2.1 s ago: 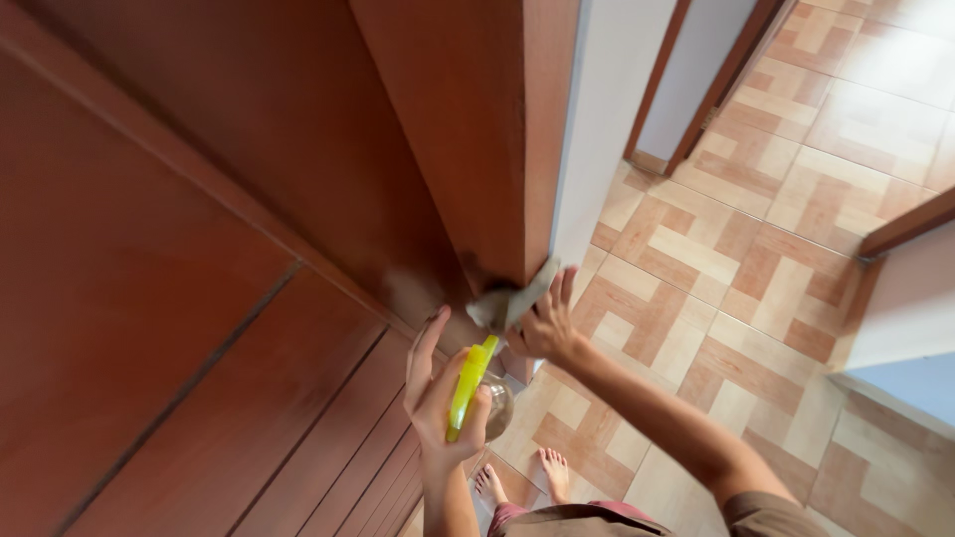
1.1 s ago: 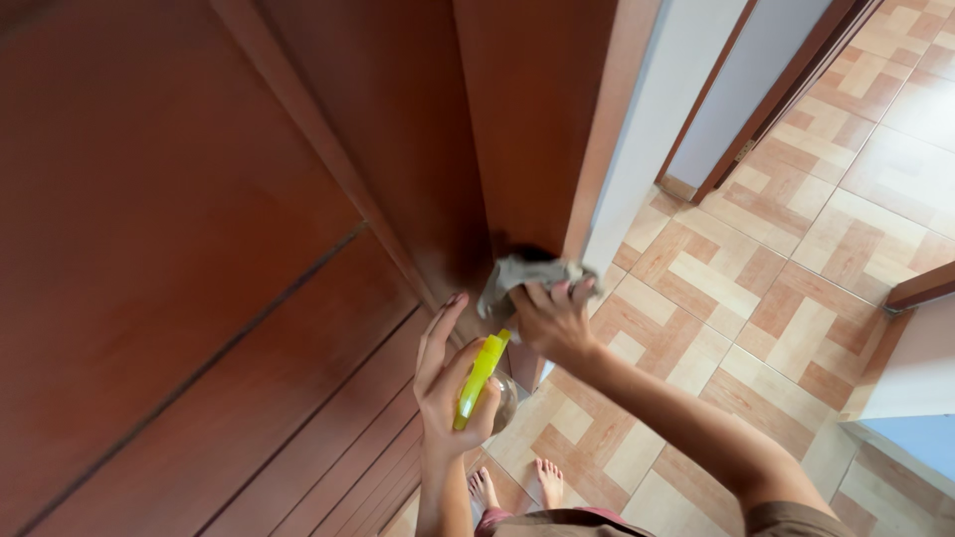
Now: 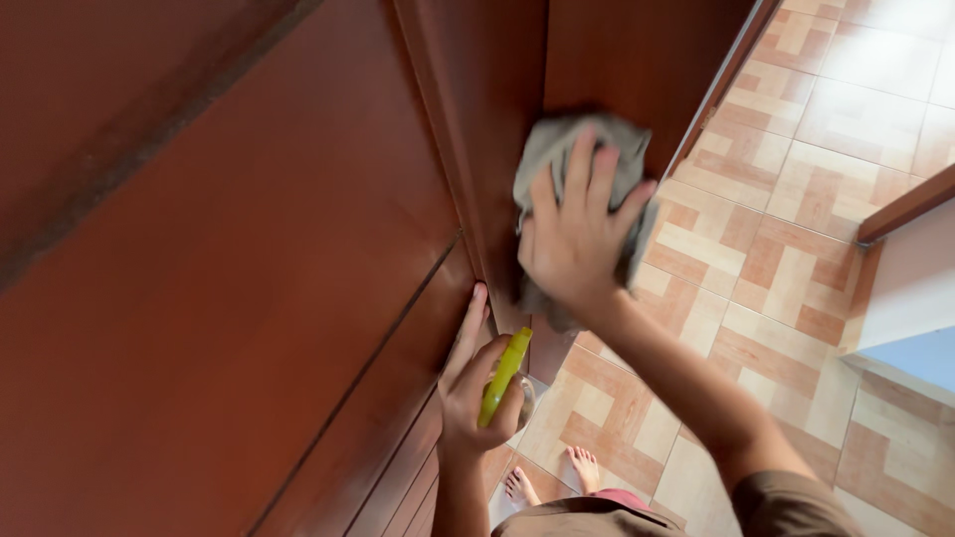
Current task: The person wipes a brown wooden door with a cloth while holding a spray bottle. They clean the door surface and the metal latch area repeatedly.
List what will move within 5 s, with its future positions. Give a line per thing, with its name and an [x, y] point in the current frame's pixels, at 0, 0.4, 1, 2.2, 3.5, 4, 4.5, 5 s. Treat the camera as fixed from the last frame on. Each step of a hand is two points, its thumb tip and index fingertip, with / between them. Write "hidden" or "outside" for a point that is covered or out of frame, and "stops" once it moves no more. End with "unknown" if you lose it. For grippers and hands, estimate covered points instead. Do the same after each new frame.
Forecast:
grey cleaning cloth: [579, 186] [552, 289] [566, 330] [515, 309] [492, 293] [499, 312] [474, 284] [462, 277]
clear spray bottle with yellow trigger: [509, 386] [507, 397] [510, 400] [494, 396] [488, 392] [487, 402] [473, 428] [448, 456]
left hand: [504, 373]/[508, 338] [506, 387]/[505, 349] [507, 392]/[515, 352] [494, 392]/[486, 356] [487, 385]/[472, 359] [486, 395]/[473, 364] [473, 422]/[460, 390] [448, 450]/[434, 412]
right hand: [536, 215]/[546, 161] [524, 316]/[532, 284] [545, 355]/[564, 333] [493, 349]/[496, 312] [463, 322]/[507, 258] [496, 338]/[493, 309] [463, 301]/[465, 244] [452, 318]/[450, 265]

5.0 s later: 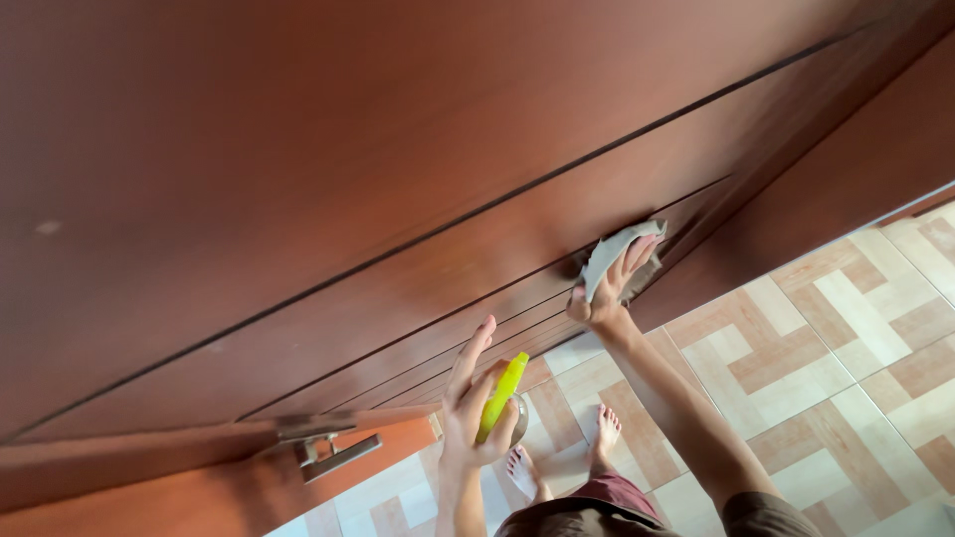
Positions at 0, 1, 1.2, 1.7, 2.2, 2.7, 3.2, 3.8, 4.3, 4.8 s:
grey cleaning cloth: [615, 257] [505, 303] [512, 318] [529, 339] [497, 351] [514, 367] [587, 272] [509, 304] [542, 289] [491, 294]
clear spray bottle with yellow trigger: [504, 406] [453, 433] [476, 427] [489, 426] [491, 428] [478, 428] [474, 430] [476, 424] [494, 410] [475, 421]
left hand: [507, 400]/[515, 362] [448, 425]/[442, 395] [474, 417]/[480, 376] [492, 423]/[500, 383] [487, 440]/[494, 387] [457, 439]/[459, 386] [469, 444]/[475, 390] [475, 436]/[477, 382] [493, 402]/[493, 359] [480, 421]/[474, 371]
right hand: [579, 288]/[612, 239] [497, 348]/[484, 299] [534, 360]/[501, 313] [570, 308]/[546, 312] [554, 380]/[510, 317] [532, 383]/[521, 358] [553, 312]/[581, 268] [492, 322]/[492, 327] [544, 292]/[536, 288] [471, 307]/[469, 321]

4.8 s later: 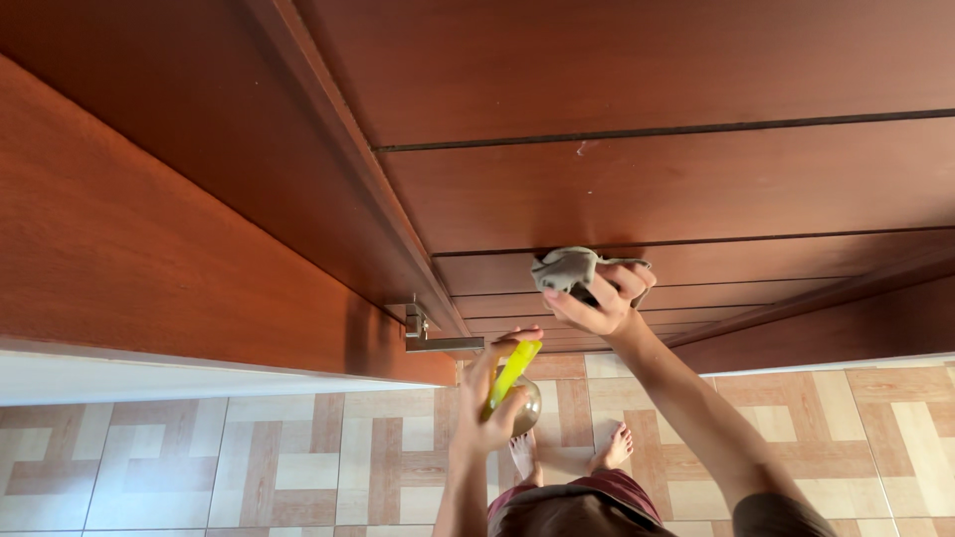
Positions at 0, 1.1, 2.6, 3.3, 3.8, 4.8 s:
grey cleaning cloth: [573, 274] [542, 302] [492, 311] [474, 297] [492, 315] [651, 305]
clear spray bottle with yellow trigger: [515, 389] [495, 396] [499, 408] [518, 402] [546, 398] [594, 378]
left hand: [519, 391]/[529, 342] [497, 394]/[504, 350] [501, 410]/[502, 365] [521, 403]/[517, 362] [548, 400]/[545, 358] [596, 378]/[598, 343]
right hand: [547, 281]/[543, 293] [557, 323]/[531, 320] [502, 332]/[481, 321] [489, 314]/[471, 302] [502, 346]/[483, 323] [675, 327]/[653, 317]

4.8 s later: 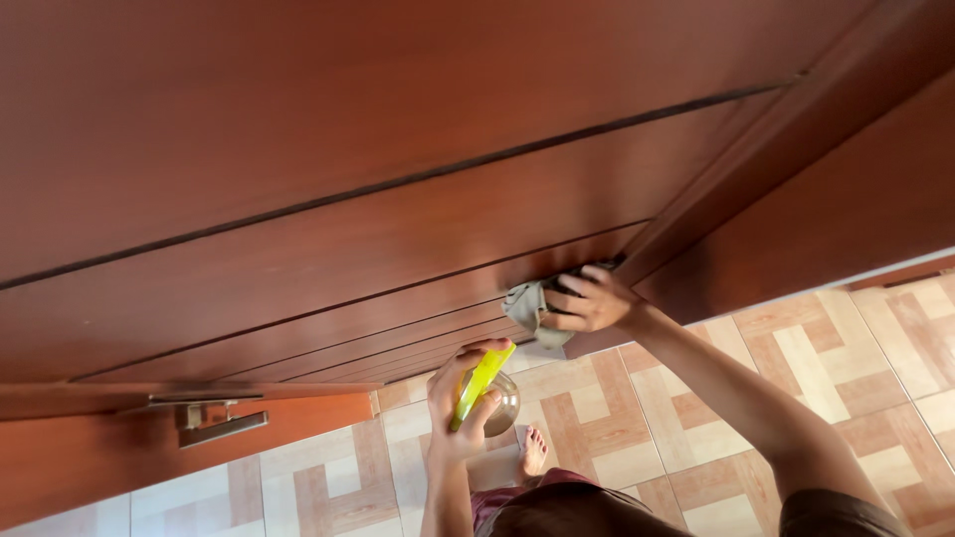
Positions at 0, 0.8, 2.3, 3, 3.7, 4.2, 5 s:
grey cleaning cloth: [540, 307] [610, 246] [456, 302] [330, 349] [371, 356] [388, 363] [359, 320]
clear spray bottle with yellow trigger: [488, 394] [502, 392] [397, 425] [335, 460] [353, 469] [364, 474] [370, 475]
left hand: [491, 392]/[485, 358] [504, 389]/[507, 356] [398, 427]/[396, 388] [340, 462]/[333, 413] [359, 470]/[344, 427] [370, 476]/[357, 434] [374, 475]/[361, 434]
right hand: [564, 324]/[543, 318] [599, 256]/[610, 256] [434, 296]/[435, 288] [336, 371]/[331, 360] [381, 373]/[362, 367] [399, 374]/[375, 363] [371, 336]/[380, 327]

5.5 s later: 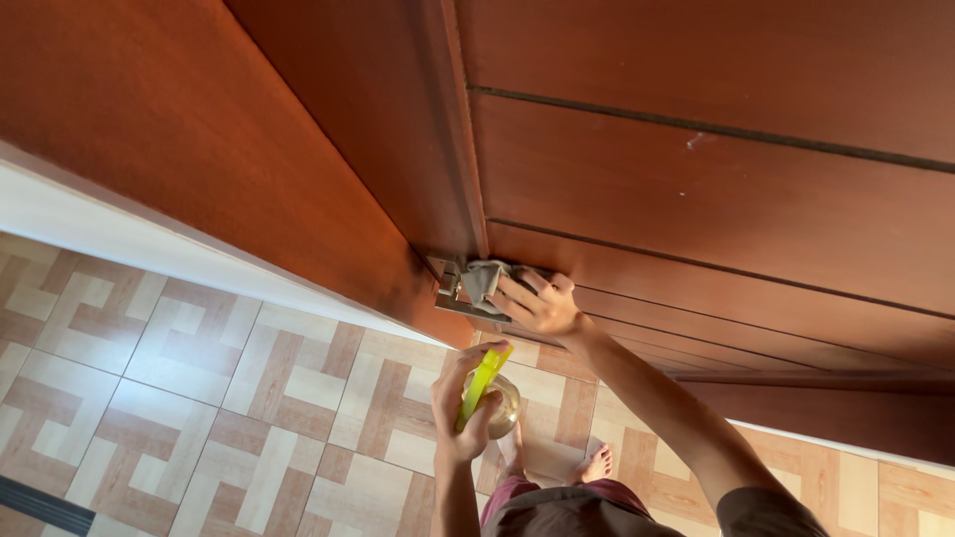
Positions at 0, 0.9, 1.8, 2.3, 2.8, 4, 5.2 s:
grey cleaning cloth: [486, 285] [511, 314] [594, 284] [541, 327] [564, 278] [581, 344] [571, 271]
clear spray bottle with yellow trigger: [488, 395] [494, 397] [498, 392] [502, 395] [503, 395] [541, 379] [463, 332]
left hand: [491, 398]/[490, 356] [498, 400]/[493, 357] [501, 394]/[502, 353] [503, 399]/[509, 354] [503, 401]/[512, 355] [546, 358]/[561, 342] [461, 329]/[486, 294]
right hand: [501, 294]/[492, 289] [530, 326]/[514, 308] [571, 305]/[589, 292] [549, 339]/[524, 327] [550, 290]/[555, 281] [580, 349]/[595, 331] [539, 258]/[551, 252]

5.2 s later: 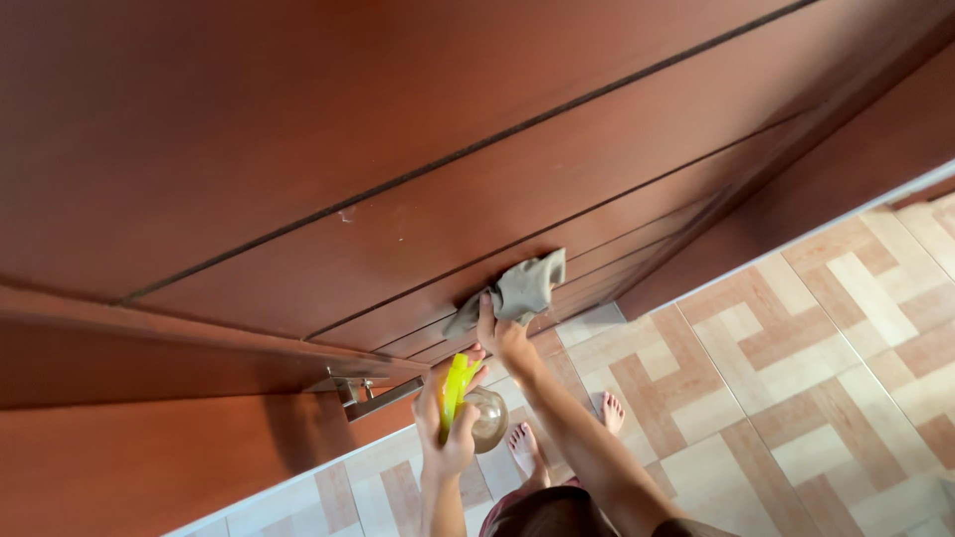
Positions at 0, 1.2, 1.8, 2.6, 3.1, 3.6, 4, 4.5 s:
grey cleaning cloth: [519, 291] [535, 307] [515, 287] [601, 245] [536, 324] [600, 260] [551, 322] [553, 333]
clear spray bottle with yellow trigger: [470, 407] [470, 413] [480, 419] [461, 426] [463, 429] [474, 434] [473, 442] [471, 445]
left hand: [466, 406]/[469, 359] [467, 413]/[475, 365] [480, 419]/[492, 373] [461, 424]/[473, 381] [467, 424]/[479, 383] [480, 430]/[492, 391] [477, 436]/[491, 394] [473, 440]/[487, 400]
right hand: [486, 298]/[492, 286] [511, 314]/[521, 291] [489, 303]/[496, 283] [579, 252]/[589, 230] [519, 327]/[552, 309] [570, 266]/[632, 259] [537, 324]/[570, 318] [558, 343]/[585, 329]

